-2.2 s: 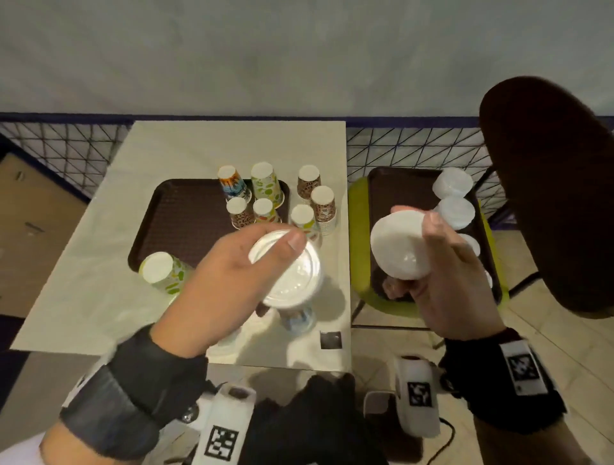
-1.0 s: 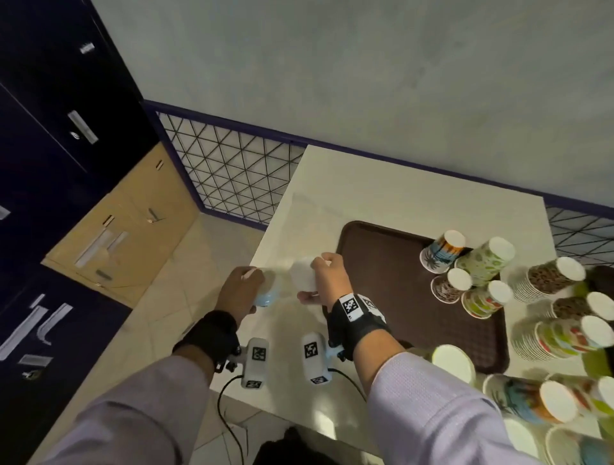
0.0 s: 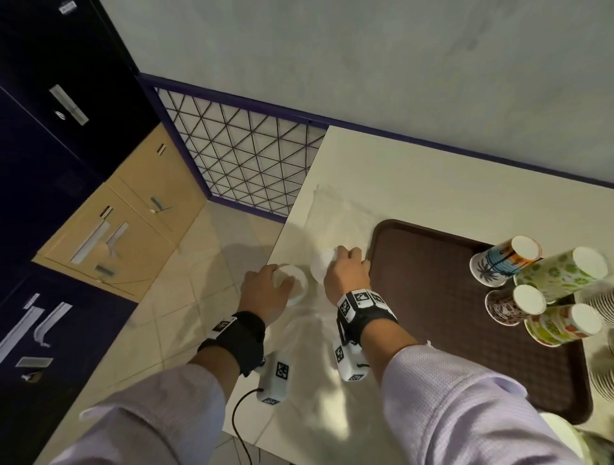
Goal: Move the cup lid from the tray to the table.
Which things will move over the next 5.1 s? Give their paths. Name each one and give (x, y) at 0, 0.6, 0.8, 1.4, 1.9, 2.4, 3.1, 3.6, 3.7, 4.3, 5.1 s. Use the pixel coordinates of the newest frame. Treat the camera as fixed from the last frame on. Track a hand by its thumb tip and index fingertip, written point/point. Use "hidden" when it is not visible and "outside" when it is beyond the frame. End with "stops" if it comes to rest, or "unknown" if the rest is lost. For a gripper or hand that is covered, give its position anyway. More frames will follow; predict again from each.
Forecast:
left hand: (290, 278)/(278, 267) (294, 306)/(296, 305) outside unknown
right hand: (338, 275)/(338, 256) (373, 288)/(361, 247) (533, 445)/(521, 435) unknown

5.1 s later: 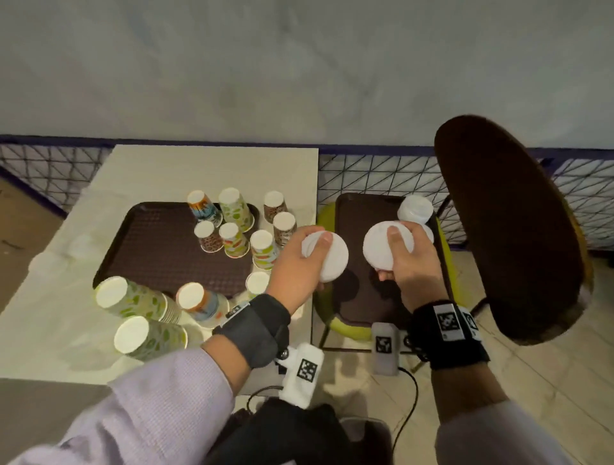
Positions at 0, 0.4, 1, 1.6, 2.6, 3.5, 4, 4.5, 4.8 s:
small stack of white lids: (325, 256) (174, 271) outside (8, 310) (32, 308) (26, 307) stops
small stack of white lids: (388, 245) (258, 254) outside (33, 292) (67, 291) stops
stack of large white lids: (426, 233) (426, 233) (426, 233) (426, 233) (426, 233) (426, 233) (426, 233) (426, 233) (411, 237)
left hand: (324, 234)/(326, 231) (156, 243)/(175, 240) outside outside (2, 298)/(0, 296) (22, 273)/(39, 258) (373, 290)/(372, 264) (412, 240)/(393, 234) (413, 236)/(395, 229)
right hand: (394, 228)/(392, 224) (252, 230)/(243, 228) outside (10, 280)/(16, 277) (48, 286)/(71, 271) (116, 283)/(104, 269) (414, 296)/(415, 283) (433, 241)/(441, 236) (421, 229)/(434, 227)

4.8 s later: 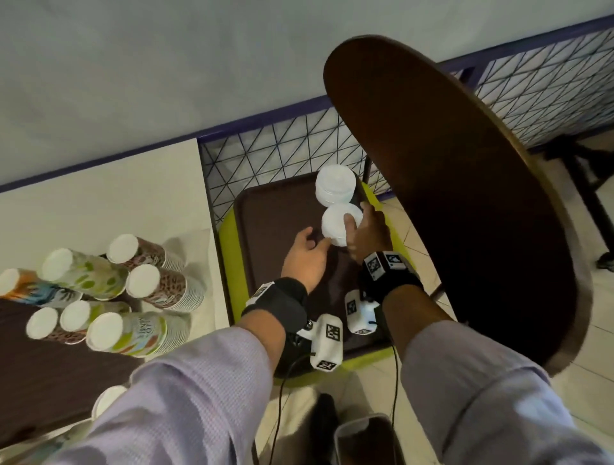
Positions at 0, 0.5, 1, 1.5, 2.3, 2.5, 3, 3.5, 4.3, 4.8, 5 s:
stack of large white lids: (341, 223) (331, 236) (305, 236) (284, 243) (286, 249) (281, 253) (125, 412) hidden outside outside outside
stack of large white lids: (336, 185) (336, 185) (336, 185) (326, 197) (336, 229) (336, 235) (290, 321) outside outside outside outside
left hand: (334, 235)/(315, 225) (315, 227)/(314, 230) (305, 212)/(296, 219) (280, 224)/(269, 225) (283, 229)/(270, 230) (273, 232)/(261, 236) (28, 432)/(75, 345) unknown
right hand: (346, 215)/(362, 204) (326, 233)/(345, 225) (326, 207)/(319, 214) (320, 185)/(320, 180) (316, 230)/(341, 209) (312, 230)/(343, 214) (211, 350)/(266, 283) unknown

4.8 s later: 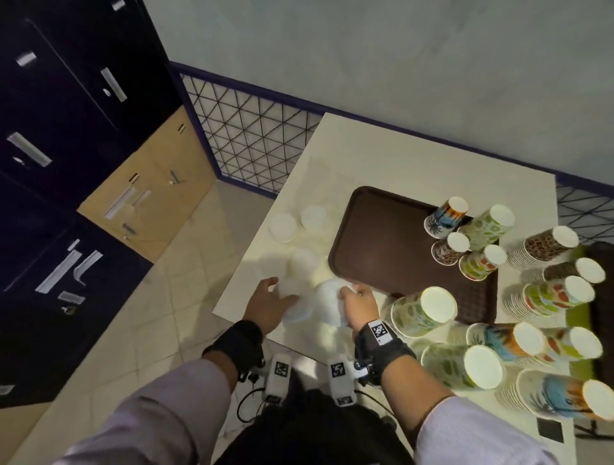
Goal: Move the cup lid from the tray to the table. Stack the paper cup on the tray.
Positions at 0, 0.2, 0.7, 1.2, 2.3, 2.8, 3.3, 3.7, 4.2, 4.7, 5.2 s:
stack of green citrus-print paper cups: (422, 310) (422, 310) (422, 310) (422, 310) (408, 316) (410, 316) (413, 289) (384, 283) (387, 284) (374, 266) (386, 230)
stack of green citrus-print paper cups: (460, 365) (460, 365) (460, 365) (460, 365) (460, 365) (460, 365) (460, 365) (460, 365) (457, 364) (438, 337) outside
left hand: (298, 296)/(278, 280) (299, 298)/(279, 284) (297, 298)/(275, 287) (289, 294)/(270, 285) (411, 346)/(392, 302) (405, 323)/(401, 307) (424, 331)/(409, 288) (404, 327)/(396, 299) (406, 327)/(394, 299) (392, 306)/(383, 281) (403, 268)/(403, 249)
right hand: (337, 291)/(345, 288) (336, 289)/(345, 289) (340, 291)/(353, 287) (339, 296)/(351, 285) (432, 323)/(426, 293) (439, 332)/(434, 297) (462, 302)/(465, 259) (518, 406)/(552, 375) (425, 367)/(449, 358) (416, 361)/(446, 336) outside

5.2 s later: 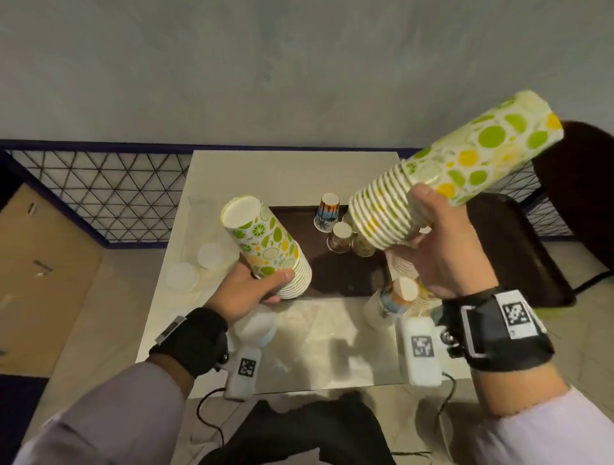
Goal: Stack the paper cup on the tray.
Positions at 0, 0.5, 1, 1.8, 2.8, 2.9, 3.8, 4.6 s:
stack of green citrus-print paper cups: (266, 245) (303, 203) (308, 190) (316, 188) (368, 162) (378, 156) (389, 141) (376, 172)
stack of green citrus-print paper cups: (456, 168) (416, 116) (373, 159) (359, 193) hidden hidden (362, 208) (362, 208)
left hand: (288, 274)/(285, 256) (334, 226)/(318, 207) (338, 206)/(314, 191) (344, 205)/(321, 190) (388, 193)/(359, 169) (395, 190)/(363, 168) (408, 300)/(391, 249) (412, 307)/(407, 279)
right hand: (415, 192)/(412, 181) (390, 129)/(416, 126) (361, 173)/(383, 160) (354, 185)/(369, 158) (368, 179)/(368, 144) (371, 178)/(375, 146) (374, 160)/(391, 139) (424, 149)/(434, 132)

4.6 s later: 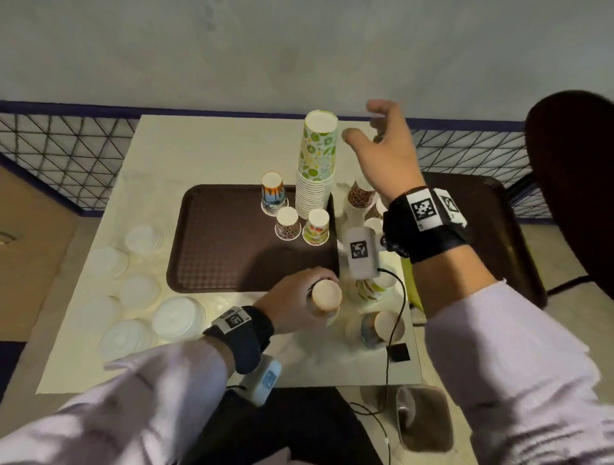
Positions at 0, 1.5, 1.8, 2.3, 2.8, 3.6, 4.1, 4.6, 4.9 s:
stack of blue-orange palm-print paper cups: (323, 299) (327, 303) (310, 293) (258, 295) (189, 236) (167, 194) (177, 156) (240, 123) (258, 155)
stack of blue-orange palm-print paper cups: (379, 328) (364, 330) (341, 321) (334, 322) (278, 186) (258, 167) (257, 176) (255, 189) (255, 189)
left hand: (333, 317)/(335, 283) (329, 336)/(322, 290) (324, 325)/(311, 294) (280, 320)/(263, 291) (221, 258)/(195, 227) (195, 219)/(177, 192) (208, 181)/(189, 158) (265, 151)/(245, 125) (276, 177)/(255, 153)
right hand: (348, 131)/(368, 106) (348, 347)/(369, 311) (338, 348)/(349, 304) (329, 348)/(343, 299) (254, 212)/(287, 178) (250, 186)/(274, 160) (255, 202)/(284, 171) (297, 263)/(296, 244) (327, 272)/(322, 256)

